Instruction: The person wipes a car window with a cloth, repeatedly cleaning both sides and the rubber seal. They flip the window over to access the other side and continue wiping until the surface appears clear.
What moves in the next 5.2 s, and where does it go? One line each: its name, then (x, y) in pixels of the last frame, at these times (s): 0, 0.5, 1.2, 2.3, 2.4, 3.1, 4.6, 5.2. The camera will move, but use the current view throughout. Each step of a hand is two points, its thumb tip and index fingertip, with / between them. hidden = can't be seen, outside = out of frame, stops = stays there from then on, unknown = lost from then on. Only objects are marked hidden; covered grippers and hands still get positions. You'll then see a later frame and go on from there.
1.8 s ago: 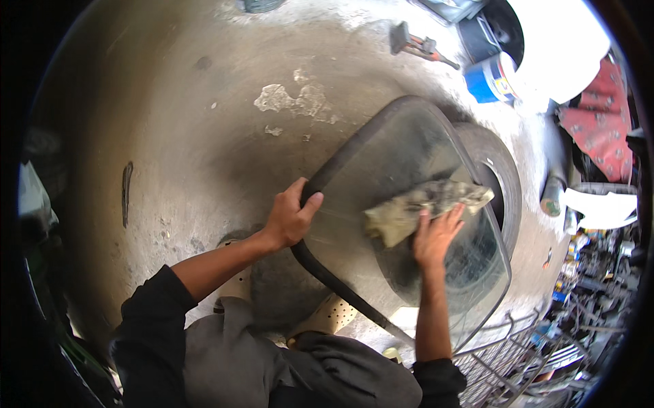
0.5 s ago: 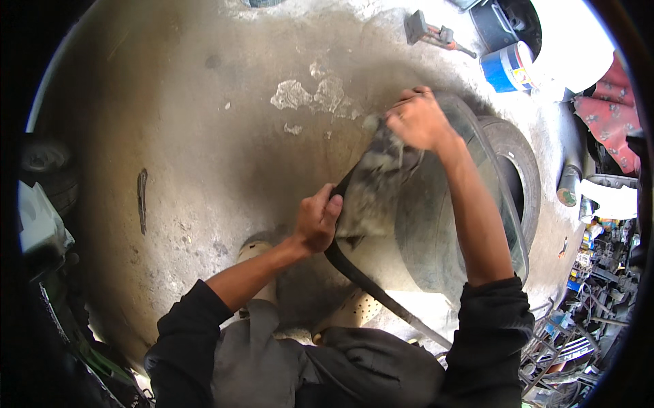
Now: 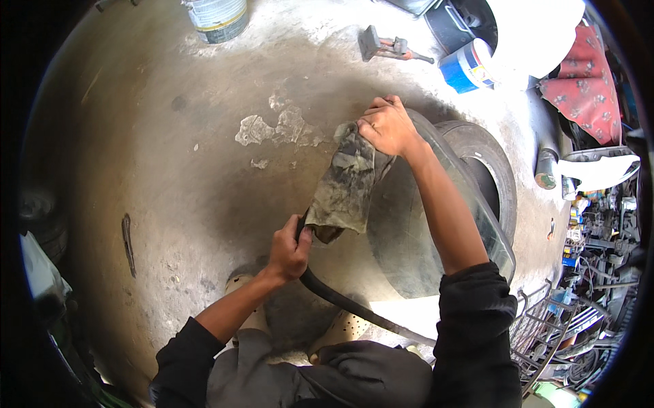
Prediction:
car window with black rubber seal: (401, 230) (405, 233) (433, 286) (433, 286) (433, 286) (433, 286) (397, 245) (404, 248)
dirty cloth rag: (347, 184) (415, 160) (488, 213) (431, 267) (431, 266) (426, 256) (449, 194) (479, 216)
left hand: (308, 229)/(308, 225) (309, 223)/(307, 219) (330, 139)/(308, 126) (411, 243)/(430, 241) (411, 241)/(426, 238) (461, 250)/(462, 230) (354, 171)/(334, 167) (352, 171)/(330, 162)
right hand: (365, 127)/(370, 130) (449, 146)/(450, 138) (524, 216)/(511, 213) (459, 266)/(444, 246) (448, 271)/(438, 250) (428, 268)/(429, 250) (442, 178)/(442, 165) (469, 208)/(473, 199)

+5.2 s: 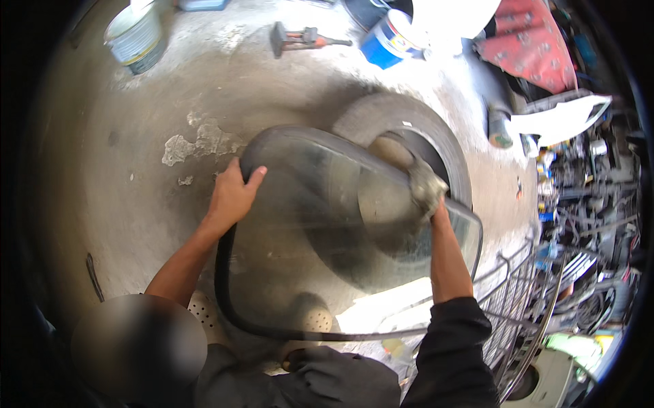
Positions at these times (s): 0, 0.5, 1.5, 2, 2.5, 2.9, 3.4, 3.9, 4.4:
car window with black rubber seal: (337, 237) (358, 256) (353, 270) (359, 270) (345, 259) (334, 257) (354, 250) (348, 248) (353, 274)
dirty cloth rag: (425, 189) (366, 175) (397, 202) (262, 197) (387, 204) (322, 193) (313, 198) (430, 219) (463, 241)
left hand: (261, 168)/(242, 164) (252, 184)/(243, 190) (253, 213)/(251, 214) (244, 213)/(242, 200) (195, 185)/(193, 185) (171, 198)/(170, 199) (260, 141)/(241, 136) (240, 163)/(218, 163) (243, 161)/(218, 165)
right hand: (412, 182)/(415, 172) (367, 166)/(364, 149) (403, 197)/(409, 194) (274, 160)/(286, 167) (416, 190)/(416, 193) (350, 165)/(353, 171) (322, 170)/(330, 169) (447, 204)/(446, 202) (476, 239)/(470, 241)

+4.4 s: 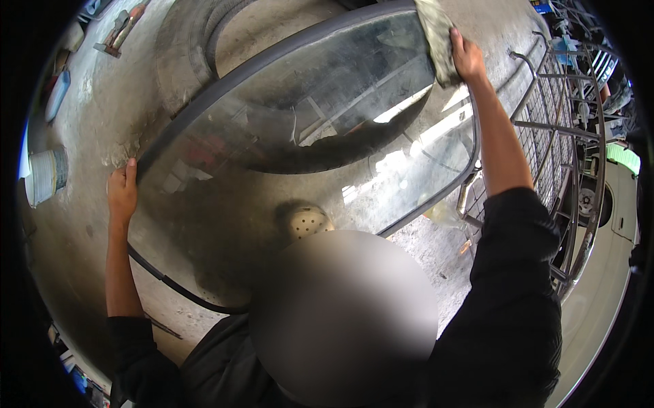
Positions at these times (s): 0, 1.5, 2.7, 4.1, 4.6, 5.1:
car window with black rubber seal: (301, 158) (308, 157) (266, 139) (257, 129) (255, 135) (243, 133)
dirty cloth rag: (437, 41) (463, 160) (447, 111) (424, 136) (381, 207) (371, 198)
left hand: (130, 158)/(128, 174) (175, 266)/(185, 272) (163, 264)/(173, 266) (149, 241)/(162, 247) (146, 242)/(157, 247) (149, 237)/(163, 246)
right hand: (452, 30)/(450, 37) (484, 162)/(465, 165) (446, 129)/(428, 128) (392, 150)/(383, 143) (382, 245)/(370, 223) (393, 184)/(374, 170)

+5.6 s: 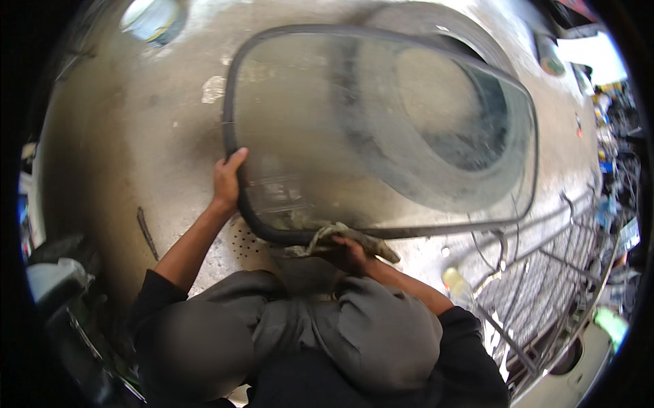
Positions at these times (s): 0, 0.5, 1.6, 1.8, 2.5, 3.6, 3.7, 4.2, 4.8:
dirty cloth rag: (337, 241) (266, 260) (195, 219) (230, 196) (207, 72) (154, 113) stops
left hand: (242, 148)/(246, 162) (216, 167)/(225, 172) (229, 234)/(230, 217) (253, 208)/(258, 201) (235, 107)/(234, 106) (275, 70)/(270, 54) (271, 65)/(268, 53) (246, 54)/(246, 49) (239, 55)/(242, 47)
right hand: (338, 238)/(317, 236) (279, 250)/(265, 262) (414, 118)/(439, 97) (411, 116)/(435, 99) stops

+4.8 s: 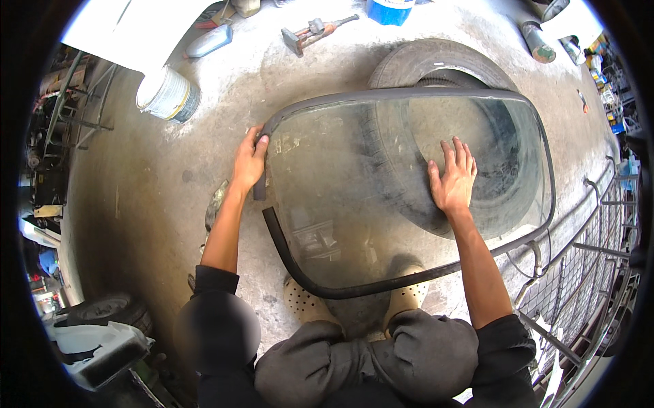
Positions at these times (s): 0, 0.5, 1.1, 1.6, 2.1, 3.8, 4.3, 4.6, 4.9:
car window with black rubber seal: (407, 189) (407, 189) (407, 189) (407, 189) (422, 182) (409, 243) (423, 265) (412, 235) (413, 195)
left hand: (265, 135)/(264, 125) (263, 156)/(261, 140) (281, 196)/(275, 191) (294, 220)/(264, 190) (273, 174)/(269, 180) (161, 219)/(189, 180) (182, 189)/(183, 173) (214, 168)/(202, 140) (235, 185)/(239, 165)
right hand: (434, 163)/(446, 142) (435, 163)/(447, 142) (434, 163)/(446, 142) (433, 164)/(445, 143) (429, 170)/(443, 146) (573, 212)/(563, 211) (576, 234)/(559, 217) (573, 233)/(553, 222) (546, 224)/(535, 224)

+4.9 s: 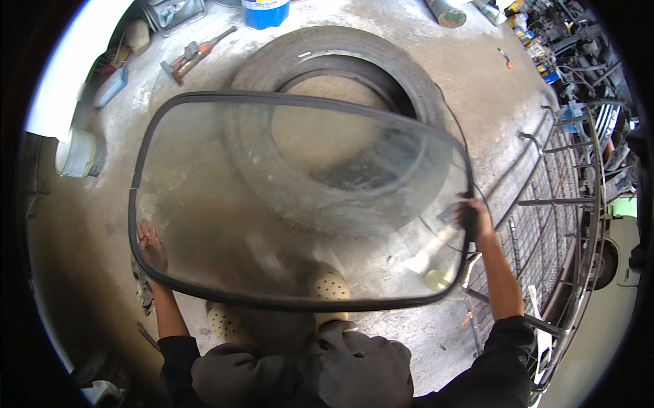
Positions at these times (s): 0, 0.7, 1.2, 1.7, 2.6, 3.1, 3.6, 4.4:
car window with black rubber seal: (301, 202) (303, 201) (320, 167) (321, 168) (311, 166) (286, 162) (284, 164) (270, 173)
thin black cord: (457, 122) (457, 122) (493, 208) (485, 206) (496, 185) (498, 168) (499, 146) (275, 150)
left hand: (139, 232)/(140, 212) (136, 200)/(142, 222) (147, 200)/(152, 222) (153, 209)/(158, 222) (148, 205)/(153, 215) (159, 204)/(163, 211) (167, 211)/(172, 212) (148, 220)/(159, 225)
right hand: (474, 194)/(461, 197) (460, 225)/(457, 240) (467, 158)/(466, 164) (450, 237)/(456, 240) (506, 191)/(507, 189) (570, 170)/(570, 168) unknown

